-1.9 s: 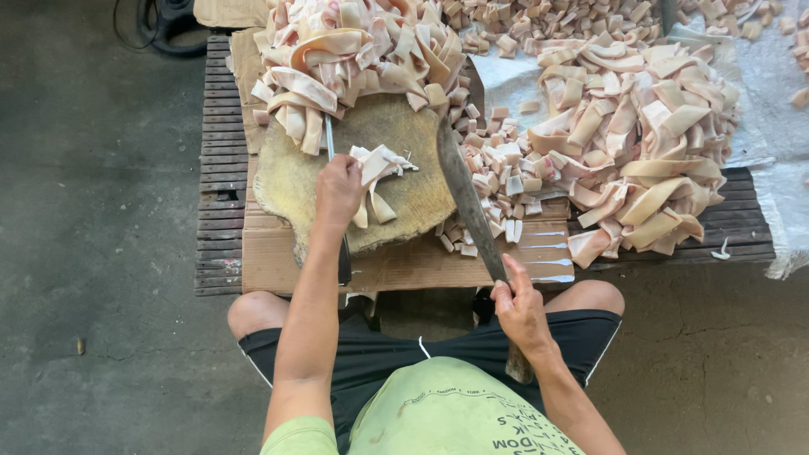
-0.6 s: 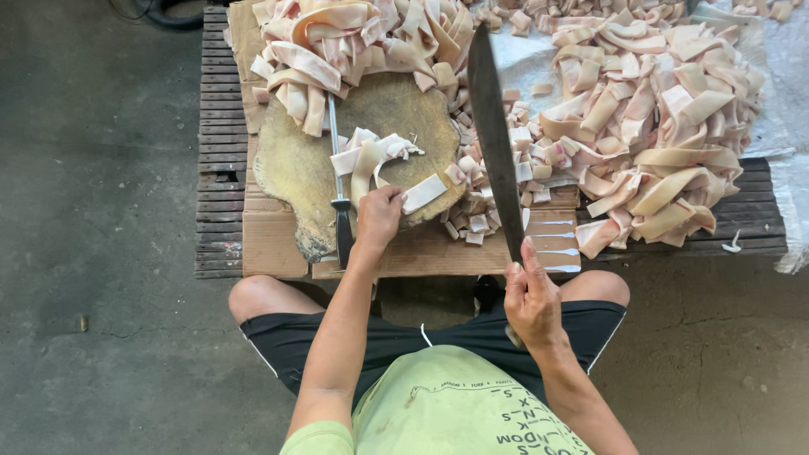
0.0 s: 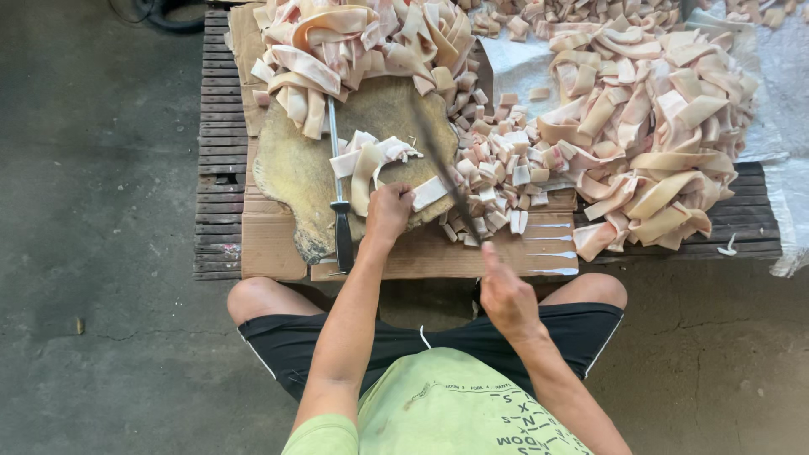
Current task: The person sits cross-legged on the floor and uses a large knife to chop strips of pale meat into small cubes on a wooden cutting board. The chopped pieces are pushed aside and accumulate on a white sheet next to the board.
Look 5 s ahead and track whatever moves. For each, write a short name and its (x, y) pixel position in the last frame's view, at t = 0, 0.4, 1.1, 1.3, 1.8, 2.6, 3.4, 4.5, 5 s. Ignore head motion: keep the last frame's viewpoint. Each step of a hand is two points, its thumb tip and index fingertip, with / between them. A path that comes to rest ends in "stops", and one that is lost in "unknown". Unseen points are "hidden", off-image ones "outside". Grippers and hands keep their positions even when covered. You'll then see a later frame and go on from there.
large knife: (465, 212) (487, 183) (463, 240) (476, 232) (509, 208) (476, 220) (459, 230) (479, 226) (512, 232)
curved pale meat strip: (363, 174) (363, 174) (368, 166) (364, 165) (351, 138) (417, 208) (425, 204) (424, 200) hidden
pale meat strip: hidden hidden (383, 191) (383, 191) (383, 191) (383, 191) (383, 191) (369, 172) (371, 145)
left hand: (413, 193)/(411, 189) (415, 193)/(411, 189) (378, 190)/(362, 176) (372, 189)/(353, 175) (366, 154)/(367, 146) (401, 225)/(401, 213) (413, 219)/(409, 202) (389, 198)/(364, 176) (382, 160)/(390, 156)
right hand: (489, 271)/(495, 240) (500, 277)/(514, 249) (487, 288)/(492, 251) (496, 285)/(503, 257) (523, 269)/(532, 241) (499, 271)/(501, 237) (481, 282)/(481, 247) (497, 281)/(506, 251) (523, 277)/(531, 248)

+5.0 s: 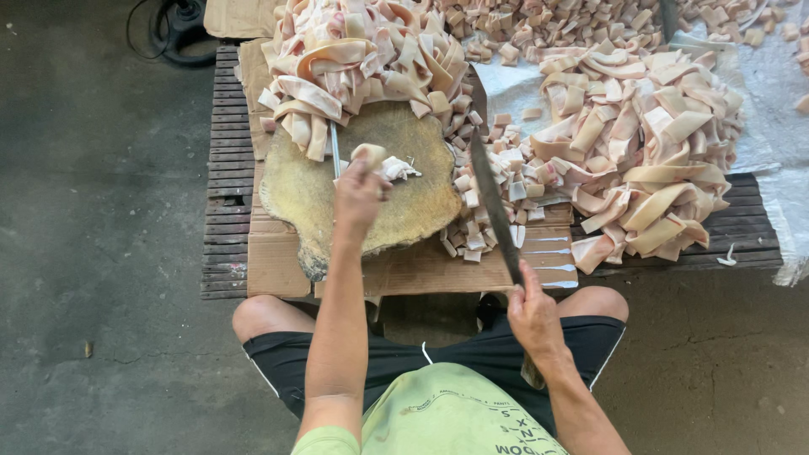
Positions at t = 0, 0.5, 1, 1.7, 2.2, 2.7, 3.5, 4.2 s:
large knife: (506, 243) (524, 177) (498, 196) (465, 245) (463, 243) (466, 243) (501, 235) (480, 212)
pale meat strip: (367, 159) (436, 213) (423, 217) (418, 221) (414, 219) (419, 217) hidden hidden
ragged white meat strip: (393, 168) (393, 168) (393, 168) (393, 168) (393, 168) (366, 174) (397, 194) (410, 211)
left hand: (378, 175)/(386, 170) (412, 236)/(420, 208) (405, 238)/(403, 220) (406, 230)/(405, 222) (407, 228)/(406, 222) (347, 190)/(345, 166) (387, 194)/(394, 186) (409, 226)/(404, 205)
right hand: (517, 286)/(524, 257) (531, 282)/(546, 254) (507, 286)/(523, 259) (488, 291)/(488, 261) (486, 298)/(489, 263) (487, 301)/(493, 269) (515, 286)/(523, 257) (500, 283)/(508, 252)

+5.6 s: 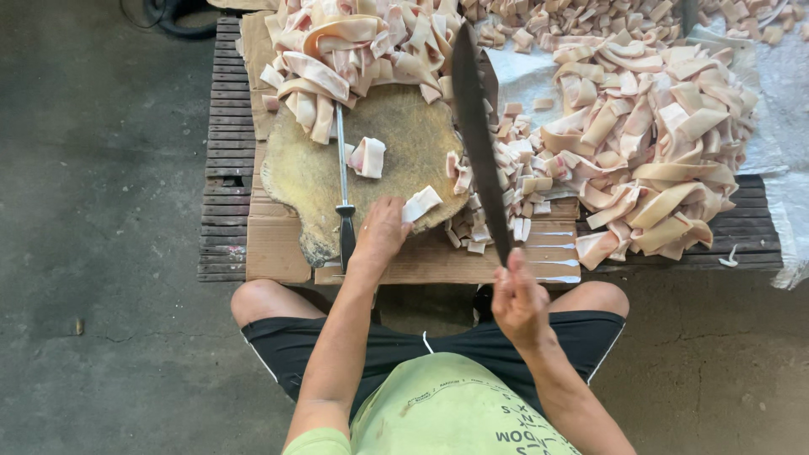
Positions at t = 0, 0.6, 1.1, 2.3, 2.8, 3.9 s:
large knife: (487, 177) (456, 215) (450, 225) (479, 225) (485, 232) (511, 213)
ragged white meat strip: (420, 205) (423, 203) (420, 203) (432, 192) hidden hidden
folded pinkish meat strip: (367, 157) (367, 157) (367, 157) (378, 150) (440, 190) (439, 203)
left hand: (410, 225)/(402, 204) (414, 222)/(408, 198) (413, 222)/(403, 200) (392, 145)/(389, 146) (413, 199)/(416, 197) (410, 202)/(417, 199)
right hand: (503, 275)/(516, 252) (480, 278)/(482, 246) (477, 283)/(477, 252) (496, 273)/(500, 249) (496, 271)/(497, 247) (524, 265)/(529, 238)

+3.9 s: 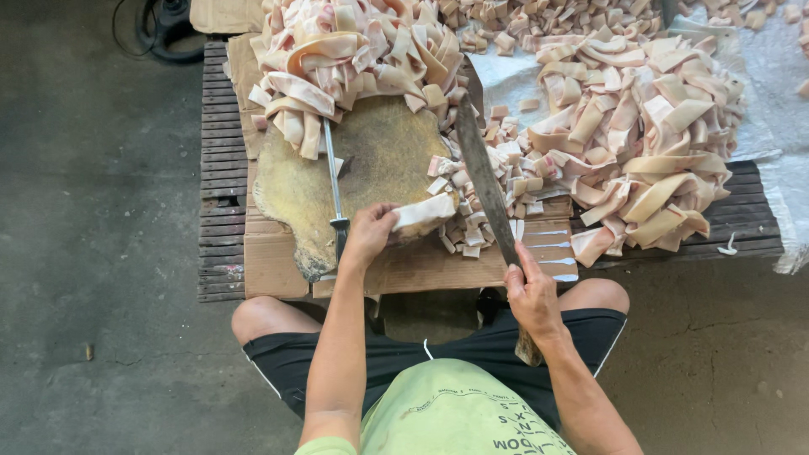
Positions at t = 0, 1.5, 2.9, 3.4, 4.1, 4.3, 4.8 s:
large knife: (497, 217) (447, 233) (440, 253) (450, 188) (448, 181) stops
handful of meat strips: (589, 209) (589, 209) (589, 209) (589, 209) (603, 179) (604, 174) (599, 166)
left hand: (398, 212)/(404, 208) (393, 221)/(393, 215) (360, 201)/(353, 192) (404, 189)/(392, 177) (570, 182)/(573, 121) (587, 169)/(575, 104) (595, 146)/(565, 133)
right hand: (514, 268)/(517, 241) (472, 279)/(469, 247) (476, 299)/(471, 268) (462, 220)/(464, 195) (584, 228)/(626, 222) (591, 198)/(614, 200) (623, 159)/(608, 155)

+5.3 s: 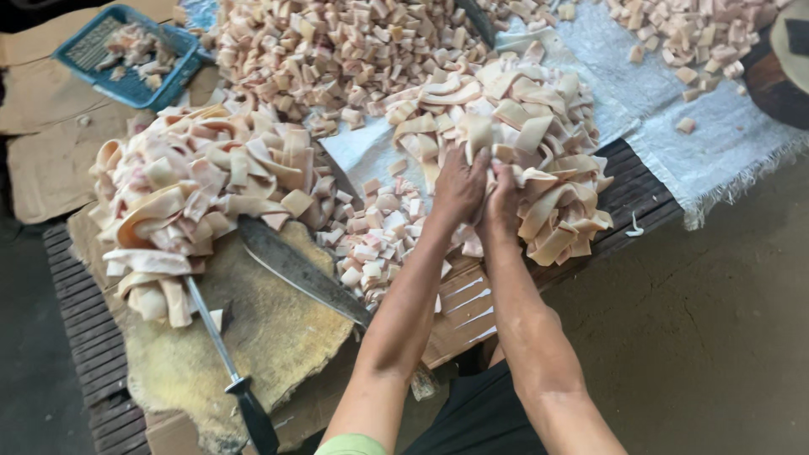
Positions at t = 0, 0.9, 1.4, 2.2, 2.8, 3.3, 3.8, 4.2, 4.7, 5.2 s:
large knife: (331, 297) (331, 297) (331, 297) (351, 301) (397, 294) (373, 276) (365, 287) (364, 310) (362, 308) (351, 306)
handful of meat strips: (480, 177) (205, 332) (202, 344) stops
long curled meat strip: hidden hidden (124, 313) (112, 284) (303, 310) (300, 310) (302, 311) (301, 320) (306, 317) (317, 314)
left hand: (484, 152)/(475, 139) (215, 313)/(186, 296) (131, 320)/(100, 306) (128, 297)/(122, 287) (300, 344)/(298, 320) (272, 358)/(273, 333) (276, 350)/(274, 333) (275, 354)/(275, 327) (293, 336)/(286, 323) (307, 331)/(300, 322)
right hand: (499, 164)/(491, 156) (198, 328)/(232, 325) (251, 291)/(242, 270) (381, 329)/(385, 313) (425, 345)/(425, 309) (421, 353)/(422, 337) (418, 359)/(415, 324) (412, 360)/(400, 324) (414, 361)/(403, 330) (410, 366)/(399, 332)

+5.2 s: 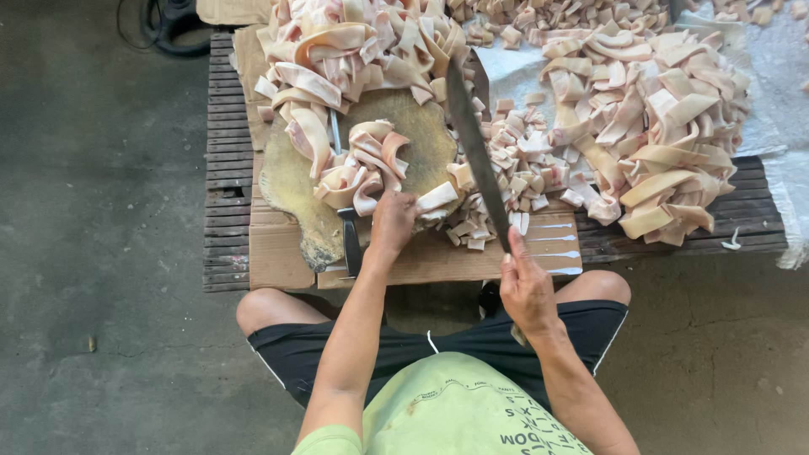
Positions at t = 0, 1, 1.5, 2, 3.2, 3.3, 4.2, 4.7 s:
large knife: (488, 190) (479, 195) (471, 219) (483, 231) (507, 181) (468, 211) (490, 184) (479, 197)
pinkish-white meat strip: hidden hidden (360, 148) (346, 131) (439, 204) (438, 202) stops
left hand: (419, 210)/(414, 201) (421, 203)/(418, 200) (404, 177)/(379, 154) (356, 124)/(355, 122) (420, 226)/(412, 199) (417, 227)/(413, 204) (426, 217)/(417, 194) (406, 207)/(385, 171)
right hand: (507, 264)/(517, 228) (499, 273)/(509, 239) (489, 278)/(496, 247) (507, 283)/(513, 256) (508, 270)/(526, 245) (491, 273)/(496, 241) (496, 272)/(507, 244) (490, 279)/(501, 248)

